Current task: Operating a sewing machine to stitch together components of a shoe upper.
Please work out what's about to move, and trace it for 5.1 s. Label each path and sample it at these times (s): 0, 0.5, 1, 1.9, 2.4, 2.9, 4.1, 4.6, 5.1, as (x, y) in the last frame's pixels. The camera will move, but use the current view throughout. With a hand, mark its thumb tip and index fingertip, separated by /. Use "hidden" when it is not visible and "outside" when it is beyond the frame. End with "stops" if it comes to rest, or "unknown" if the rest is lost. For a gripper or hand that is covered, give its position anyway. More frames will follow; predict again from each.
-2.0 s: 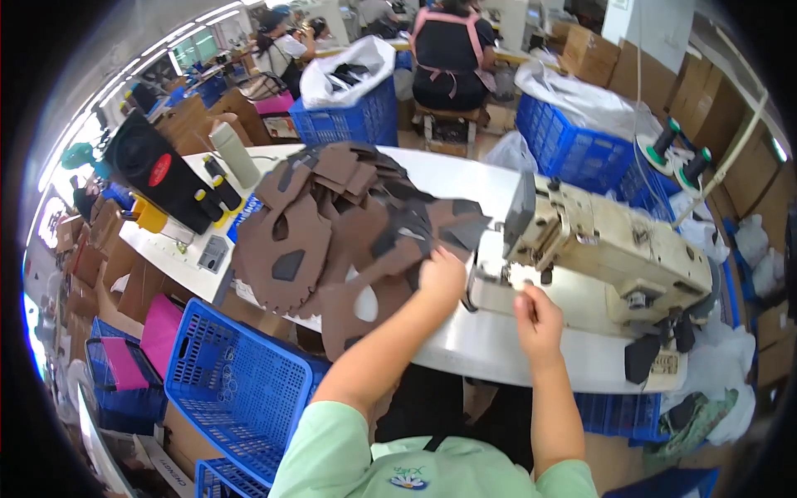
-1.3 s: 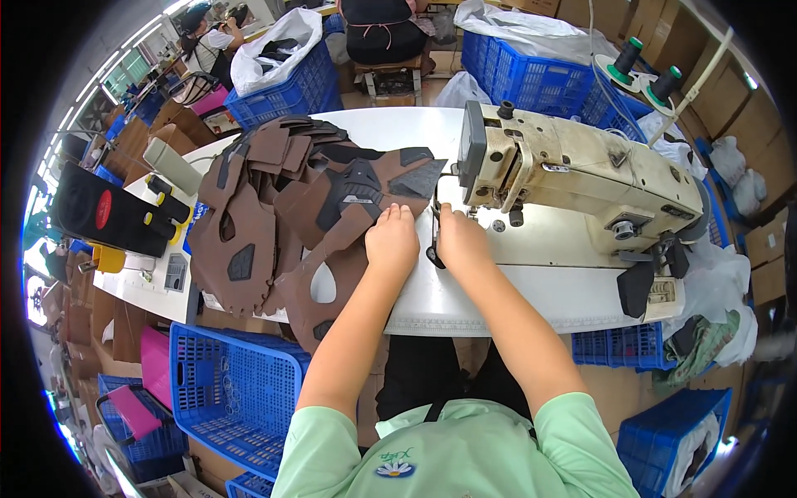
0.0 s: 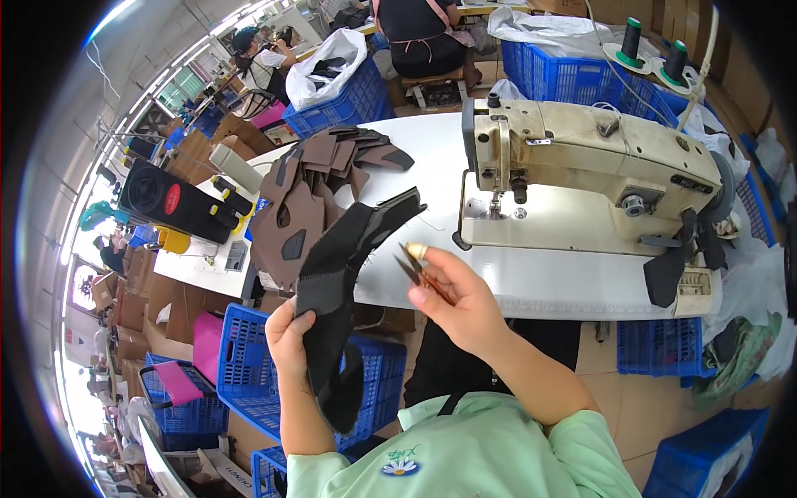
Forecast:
brown and black shoe upper: (330, 280) (335, 304) (336, 312) (348, 308) (354, 308) (356, 308) (359, 307) stops
orange-handled thread snips: (421, 273) (431, 277) (431, 288) (452, 313) (454, 309) (457, 308) (459, 310) (464, 308) (474, 302)
left hand: (312, 316)/(313, 291) (321, 337)/(323, 313) (322, 344)/(324, 320) (327, 356)/(327, 335) (333, 353)/(333, 333) stops
right hand: (414, 294)/(413, 250) (413, 295)/(417, 248) (412, 307)/(419, 258) (462, 333)/(457, 296) (464, 331)/(459, 291) (467, 331)/(460, 289) (471, 333)/(464, 291) (473, 328)/(467, 289) (479, 325)/(471, 289)

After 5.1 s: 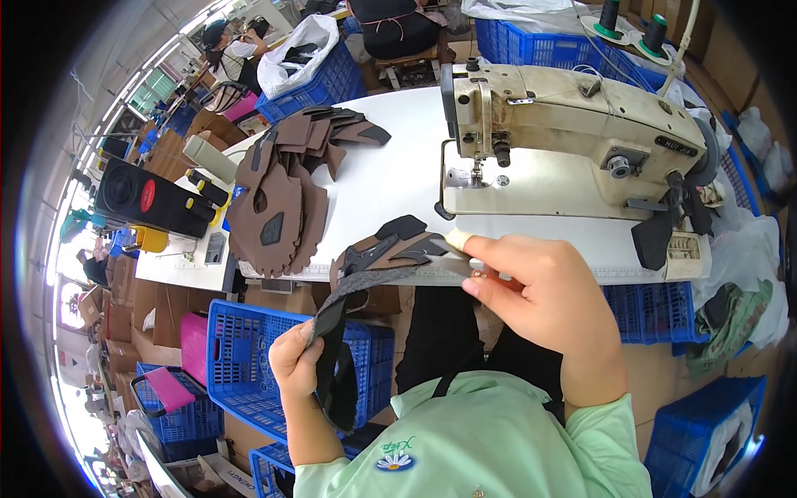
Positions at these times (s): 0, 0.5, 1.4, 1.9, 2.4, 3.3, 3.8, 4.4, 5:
brown and black shoe upper: (349, 284) (351, 284) (349, 286) (273, 258) (288, 245) (294, 229) (278, 235) outside hidden
orange-handled thread snips: (466, 263) (456, 278) (462, 257) (365, 357) (352, 363) (358, 361) (385, 392) (386, 366) (400, 347)
left hand: (321, 342)/(319, 320) (325, 341)/(322, 321) (321, 344)/(319, 322) (259, 263)/(256, 231) (276, 252)/(275, 216) (291, 242)/(287, 207) (288, 254)/(277, 224) outside (268, 300)/(255, 288)
right hand: (474, 286)/(461, 249) (477, 297)/(469, 271) (470, 283)/(460, 251) (392, 360)/(364, 338) (380, 361)/(354, 349) (400, 370)/(365, 352) (411, 393)/(383, 381) (393, 371)/(378, 358) (416, 352)/(407, 337)

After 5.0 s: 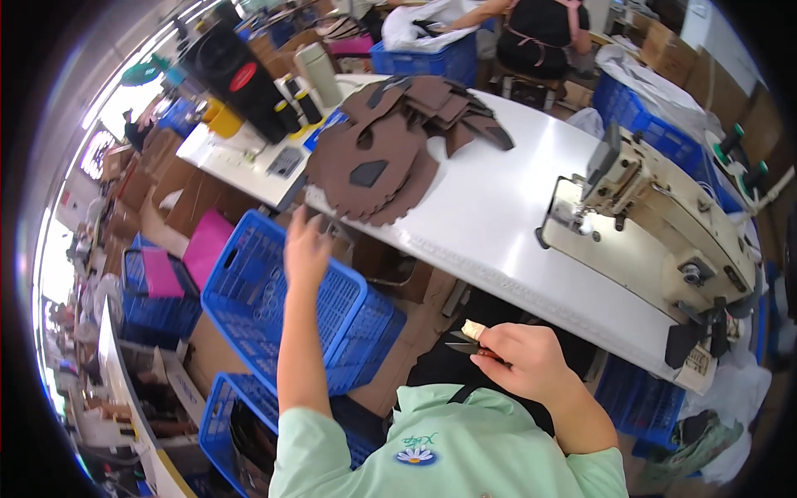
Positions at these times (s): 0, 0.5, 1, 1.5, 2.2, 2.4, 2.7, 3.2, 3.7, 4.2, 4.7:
brown and black shoe upper: (367, 143) (357, 122) (410, 127) (478, 199) (533, 232) (529, 232) (531, 239) (530, 264) (548, 260) (551, 259) (555, 258)
orange-handled thread snips: (473, 347) (570, 349) (686, 343) (697, 357) stops
black fabric patch: (681, 344) (681, 344) (681, 344) (671, 334) (560, 310) (502, 309) (503, 323) (561, 297) (547, 242) (555, 232) (554, 232)
left hand: (318, 241)/(310, 224) (389, 138)/(361, 123) (397, 189)/(376, 158) (449, 274)/(442, 250) (488, 302)/(490, 289) (490, 306)/(491, 295) (497, 322)/(499, 306) (556, 289)/(563, 284) (527, 243)/(546, 230) (539, 250)/(556, 233) (539, 250)/(560, 238)
right hand: (482, 357)/(485, 341) (553, 354)/(563, 323) (677, 353)/(683, 340) (665, 350)/(682, 350) (550, 360)/(576, 327) (513, 349)/(530, 319) (550, 324)/(556, 311) (570, 285)/(587, 265) (563, 276)/(575, 253) stops

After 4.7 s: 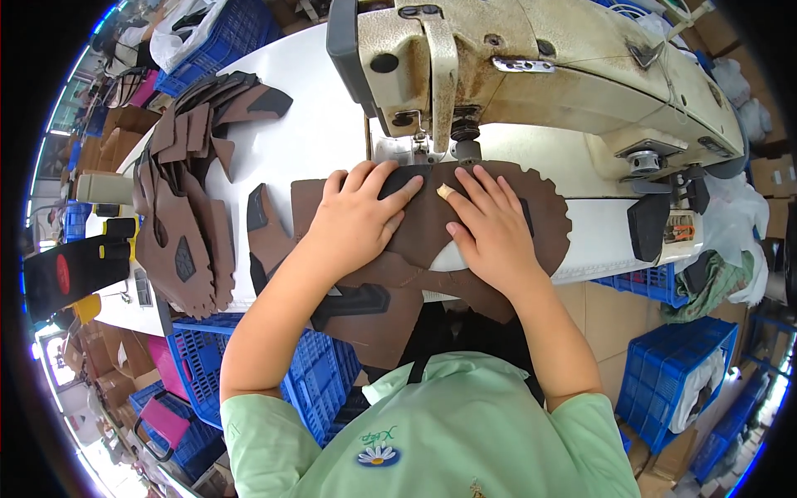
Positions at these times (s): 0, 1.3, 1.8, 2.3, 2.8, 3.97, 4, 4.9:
brown and black shoe upper: (405, 249) (407, 233) (403, 231) (404, 228) (411, 232) (433, 223) (434, 223) (444, 213)
black fabric patch: (405, 181) (397, 161) (395, 161) (399, 162) (384, 165) (389, 157) (390, 157) (385, 150)
left hand: (397, 213)/(419, 180) (392, 196)/(408, 162) (394, 197)/(409, 164) (375, 209)/(400, 168) (378, 218)/(396, 184) (404, 202)/(408, 181) (403, 203)/(408, 182) (421, 185)/(422, 171)
right hand: (455, 224)/(449, 191) (453, 198)/(444, 174) (456, 199)/(446, 171) (454, 198)/(447, 174) (448, 213)/(451, 176) (471, 194)/(455, 173) (469, 196)/(453, 176) (481, 164)/(462, 158)

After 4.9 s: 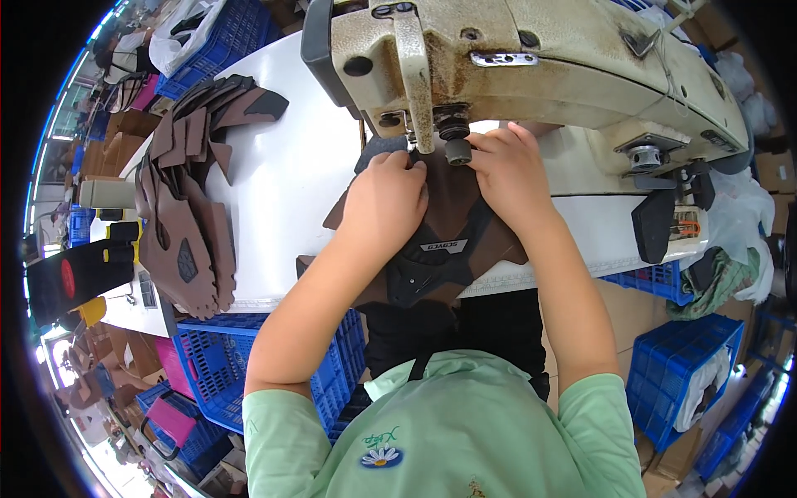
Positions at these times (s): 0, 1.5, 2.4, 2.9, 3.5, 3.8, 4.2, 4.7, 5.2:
brown and black shoe upper: (442, 212) (429, 200) (424, 194) (407, 190) (439, 196) (447, 192) (431, 197) (423, 196) (422, 194)
black fabric patch: (381, 149) (379, 144) (388, 126) (367, 135) (373, 147) (376, 152) (379, 147) (373, 144) (371, 135)
left hand: (418, 184)/(418, 169) (405, 197)/(407, 173) (411, 179)/(409, 168) (392, 178)/(395, 163) (423, 198)/(410, 172) (428, 204)/(415, 177) (400, 202)/(392, 176) (401, 202)/(397, 175) (402, 185)/(396, 163)
right hand: (478, 161)/(459, 155) (454, 268)/(451, 208) (445, 249)/(452, 190) (408, 233)/(435, 181) (455, 217)/(460, 170) (461, 209)/(462, 163) (452, 211)/(451, 174) (445, 212)/(448, 186) (443, 199)/(445, 170)

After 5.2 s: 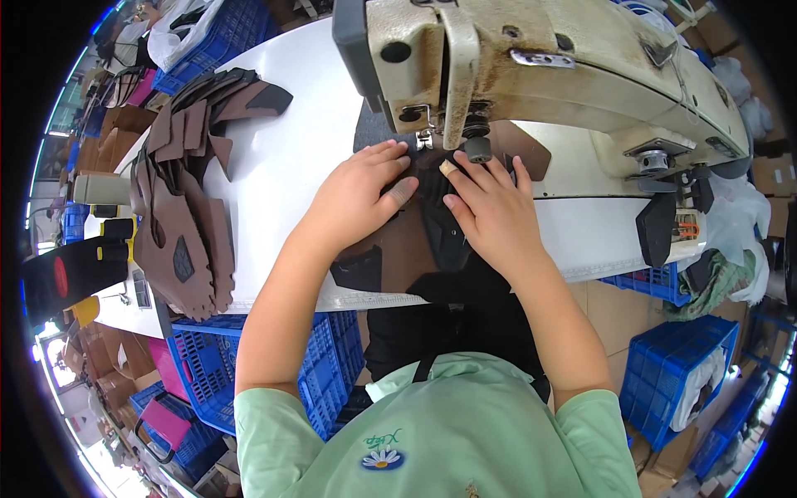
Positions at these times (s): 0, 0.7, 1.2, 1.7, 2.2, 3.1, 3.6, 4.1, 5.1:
brown and black shoe upper: (430, 193) (443, 186) (474, 175) (456, 175) (452, 167) (443, 166) (448, 166) (442, 164) (439, 159)
black fabric patch: (379, 132) (375, 133) (395, 148) (401, 154) (402, 150) (399, 148) stops
left hand: (410, 183)/(403, 161) (430, 179)/(413, 165) (398, 152)/(401, 132) (408, 168)/(411, 132) (410, 167)/(409, 124) (410, 164)/(408, 116) (408, 156)/(412, 120) (407, 150)/(412, 109) (408, 137)/(415, 101)
right hand: (451, 199)/(453, 170) (463, 177)/(464, 160) (427, 213)/(413, 188) (414, 223)/(408, 200) (416, 221)/(407, 199) (403, 234)/(397, 208) (401, 234)/(393, 207) (409, 225)/(402, 209) (415, 219)/(409, 203)

